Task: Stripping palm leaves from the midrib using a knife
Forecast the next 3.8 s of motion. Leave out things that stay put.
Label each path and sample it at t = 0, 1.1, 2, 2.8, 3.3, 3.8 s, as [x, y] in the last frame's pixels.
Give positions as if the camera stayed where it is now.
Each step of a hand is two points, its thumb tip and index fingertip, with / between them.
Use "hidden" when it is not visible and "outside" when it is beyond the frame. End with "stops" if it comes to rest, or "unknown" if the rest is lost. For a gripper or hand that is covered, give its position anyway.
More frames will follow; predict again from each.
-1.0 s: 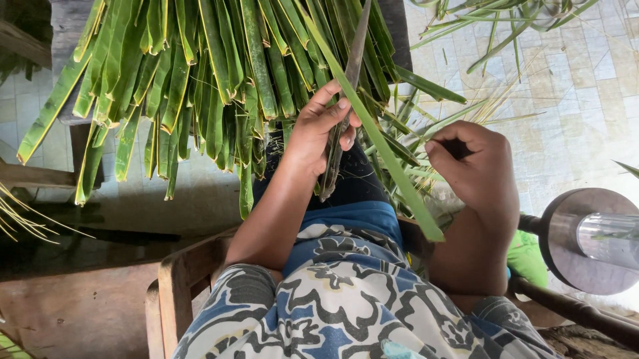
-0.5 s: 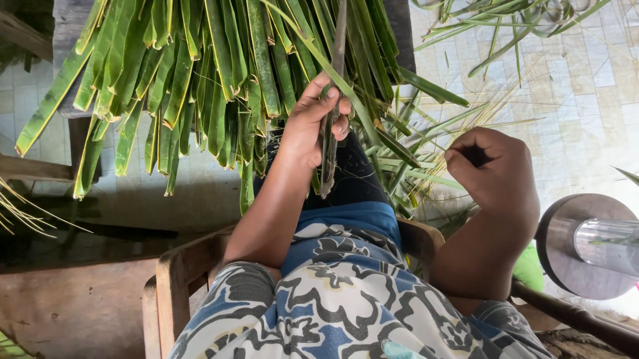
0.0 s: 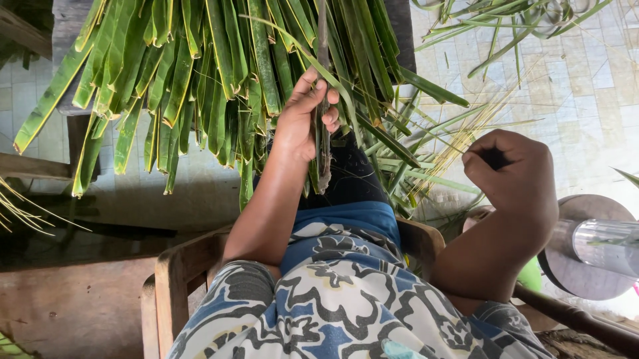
long pointed knife: [323, 92] [310, 91] [349, 103] [412, 137] [410, 134] [398, 121]
thin palm leaf midrib: [384, 112] [427, 114] [435, 77] [330, 62] [341, 56] [359, 52]
green palm leaf strip: [319, 68] [326, 104] [348, 178] hidden hidden hidden
left hand: [324, 85]/[319, 83] [307, 86]/[308, 78] [349, 112]/[354, 81] [403, 151]/[420, 112] [401, 149]/[413, 113] [391, 134]/[397, 99]
right hand: [470, 159]/[469, 160] [540, 152]/[539, 146] [468, 122]/[468, 120] [438, 114]/[434, 116] [439, 118]/[427, 128] [426, 120]/[424, 125]

